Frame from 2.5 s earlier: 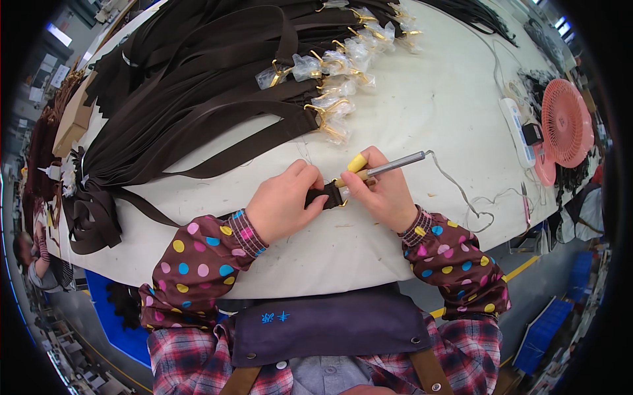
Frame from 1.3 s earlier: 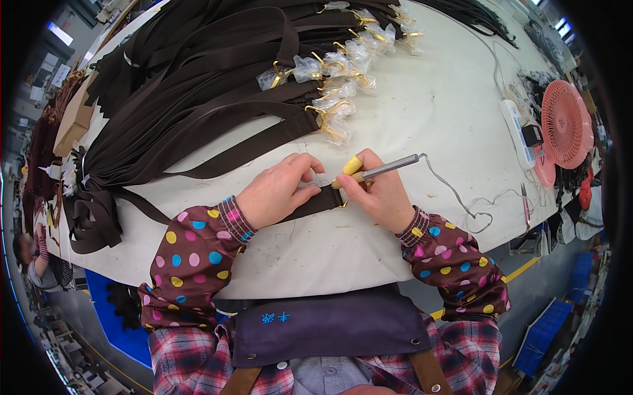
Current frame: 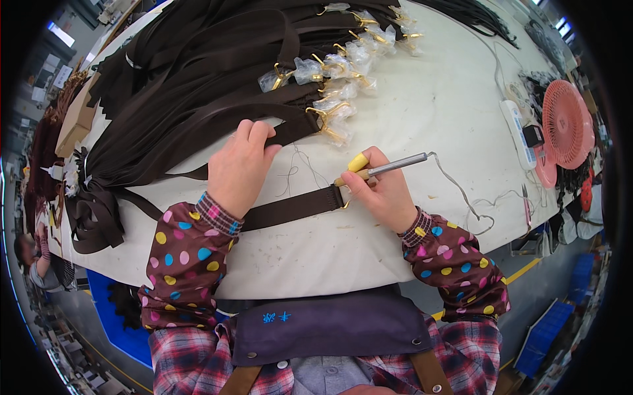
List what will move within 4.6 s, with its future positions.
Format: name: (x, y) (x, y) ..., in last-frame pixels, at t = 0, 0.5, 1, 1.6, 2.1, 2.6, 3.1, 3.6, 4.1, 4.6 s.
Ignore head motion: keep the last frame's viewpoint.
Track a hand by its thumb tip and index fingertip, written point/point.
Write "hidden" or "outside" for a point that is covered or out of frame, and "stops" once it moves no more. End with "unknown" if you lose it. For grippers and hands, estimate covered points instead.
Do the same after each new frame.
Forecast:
corded soldering iron: (384, 168) (394, 174) (384, 182) (380, 182) (383, 181) (380, 172) (377, 172) (388, 176) (385, 177) (383, 177)
dark brown strap with gold hook: (287, 209) (315, 187) (326, 189) (324, 191) (315, 198) (308, 201) (307, 200) (319, 188) (310, 200) (309, 200)
left hand: (286, 157)/(274, 145) (302, 202)/(299, 196) (317, 205)/(316, 193) (322, 197)/(315, 191) (322, 186)/(315, 184) (322, 166)/(317, 167) (321, 167)/(317, 168) (320, 198)/(326, 186) (325, 193)/(326, 188) (326, 191)/(326, 185)
right hand: (342, 177)/(353, 173) (351, 179)/(362, 174) (345, 192)/(354, 185) (340, 191)/(353, 186) (342, 186)/(355, 182) (343, 175)/(355, 172) (342, 175)/(354, 171) (352, 181)/(364, 179) (348, 184)/(359, 180) (346, 184)/(358, 180)

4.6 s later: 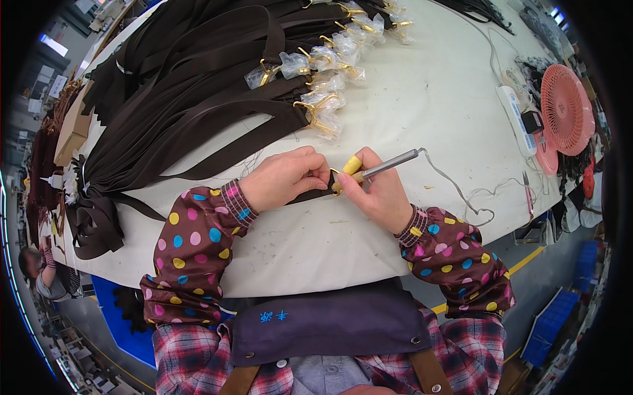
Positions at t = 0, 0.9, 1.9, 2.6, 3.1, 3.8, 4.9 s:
corded soldering iron: (377, 169) (372, 165) (382, 144) (363, 146) (379, 127) (379, 137) (378, 154)
dark brown strap with gold hook: (305, 196) (299, 197) (275, 232) stops
dark brown strap with gold hook: (241, 147) (241, 147) (277, 126) (288, 159) (270, 148) (279, 165) (208, 193)
dark brown strap with gold hook: hidden hidden hidden hidden (272, 127) (266, 143) (228, 175)
left hand: (320, 186)/(319, 180) (318, 170)/(311, 170) (280, 148)/(268, 129) (272, 160)/(268, 149) (253, 139)/(247, 131) (262, 181)/(254, 168) (300, 205)/(308, 184)
right hand: (338, 178)/(351, 173) (333, 172)/(346, 167) (351, 136)/(353, 120) (351, 148)/(344, 135) (366, 130)/(358, 113) (353, 139)/(353, 121) (347, 140)/(340, 134)

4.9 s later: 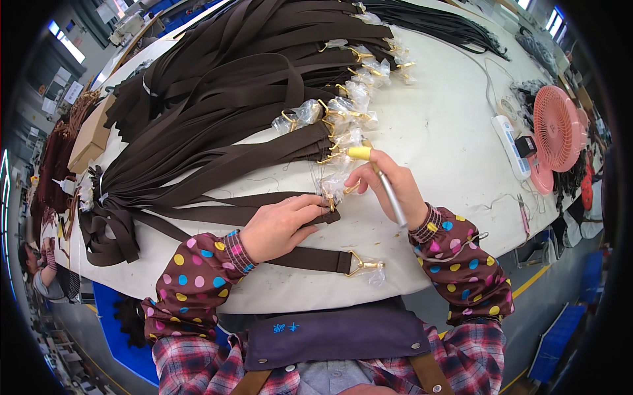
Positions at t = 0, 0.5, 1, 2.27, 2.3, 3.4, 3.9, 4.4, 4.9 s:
corded soldering iron: (386, 186) (370, 148) (368, 152) (381, 153) (381, 154) (370, 161) (361, 211) (377, 157) (382, 182)
dark brown strap with gold hook: (232, 215) (234, 214) (233, 214) (233, 213) (233, 213) (235, 218) (224, 222) (269, 190) (277, 189)
dark brown strap with gold hook: (252, 200) (251, 201) (250, 200) (247, 198) (247, 198) (249, 200) (267, 199) (268, 172) (277, 176)
left hand: (316, 231)/(323, 212) (316, 228)/(327, 213) (316, 228)/(327, 213) (324, 191)/(323, 196) (323, 189)/(323, 195) (319, 192)/(327, 196) (315, 235)/(314, 223) (274, 252)/(270, 243) (252, 224)/(245, 196)
right hand: (359, 174)/(353, 169) (342, 148)/(339, 157) (342, 152)/(339, 158) (350, 152)/(343, 155) (350, 153)/(343, 155) (340, 162)/(342, 158) (343, 229)/(338, 208) (348, 163)/(355, 145) (355, 193)/(361, 177)

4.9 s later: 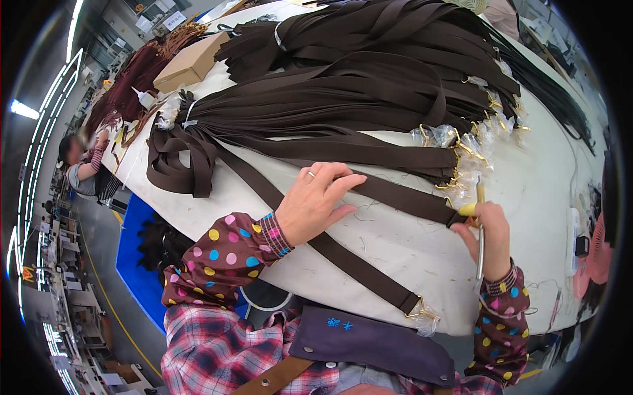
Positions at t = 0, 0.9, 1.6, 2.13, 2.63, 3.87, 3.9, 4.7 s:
corded soldering iron: (481, 229) (464, 253) (467, 245) (464, 246) (476, 235) (469, 237) stops
dark brown strap with gold hook: (386, 193) (396, 227) (404, 215) (412, 230) (420, 230) stops
dark brown strap with gold hook: (390, 181) (402, 196) (427, 191) (406, 196) stops
left hand: (351, 216)/(362, 187) (387, 222)/(404, 213) (403, 203)/(418, 190) (413, 255)/(423, 229) (418, 241)/(416, 231) (420, 237)/(417, 227) (419, 236)/(417, 226) (413, 242)/(415, 231)
right hand: (454, 228)/(467, 217) (447, 252)/(456, 241) (453, 235)/(458, 232) (453, 232)/(453, 220) (443, 230)/(450, 233) (437, 233)/(449, 235) stops

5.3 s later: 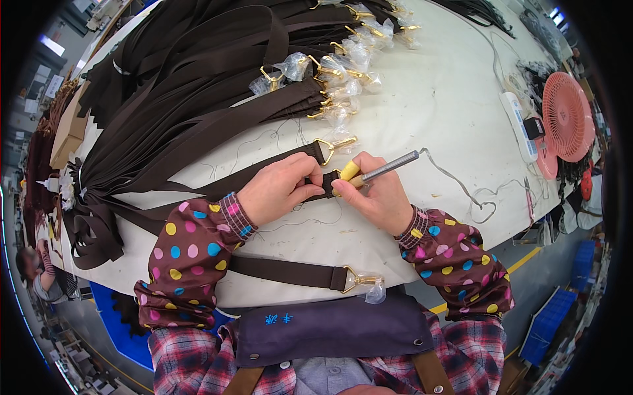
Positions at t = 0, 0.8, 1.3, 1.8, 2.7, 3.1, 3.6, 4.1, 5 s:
corded soldering iron: (378, 172) (377, 163) (374, 162) (377, 160) (371, 161) (372, 161) (407, 176) (383, 178) (373, 181)
left hand: (320, 194)/(313, 185) (317, 170)/(310, 168) (317, 169)/(309, 167) (316, 189)/(308, 179) (314, 177)/(308, 173) (314, 179)/(305, 170) (313, 195)/(306, 183) (317, 195)/(310, 187) (318, 193)/(309, 186)
right hand: (335, 185)/(350, 179) (336, 171)/(348, 165) (335, 169)/(348, 165) (335, 168)/(348, 162) (333, 170)/(344, 165) (334, 169)/(346, 165) (357, 178)/(370, 170) (338, 188)/(351, 182) (334, 190)/(347, 180)

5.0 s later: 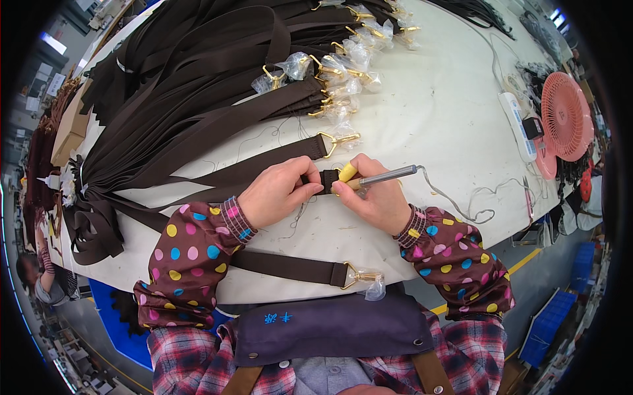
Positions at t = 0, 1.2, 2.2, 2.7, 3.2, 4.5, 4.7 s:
corded soldering iron: (374, 179) (381, 174) (377, 165) (375, 165) (392, 159) (379, 161) (381, 163)
dark brown strap with gold hook: (324, 181) (313, 191) (308, 191) (308, 190) (324, 189) (317, 190) (316, 189)
left hand: (319, 191)/(310, 184) (323, 185)/(323, 178) (320, 169)/(316, 167) (322, 169)/(316, 166) (331, 174)/(325, 164) (327, 166)/(320, 162) (322, 165)/(314, 156)
right hand: (335, 188)/(347, 178) (340, 181)/(354, 176) (335, 171)/(348, 166) (335, 170)/(347, 166) (352, 159)/(362, 159) (340, 167)/(352, 164) (343, 168)/(351, 163)

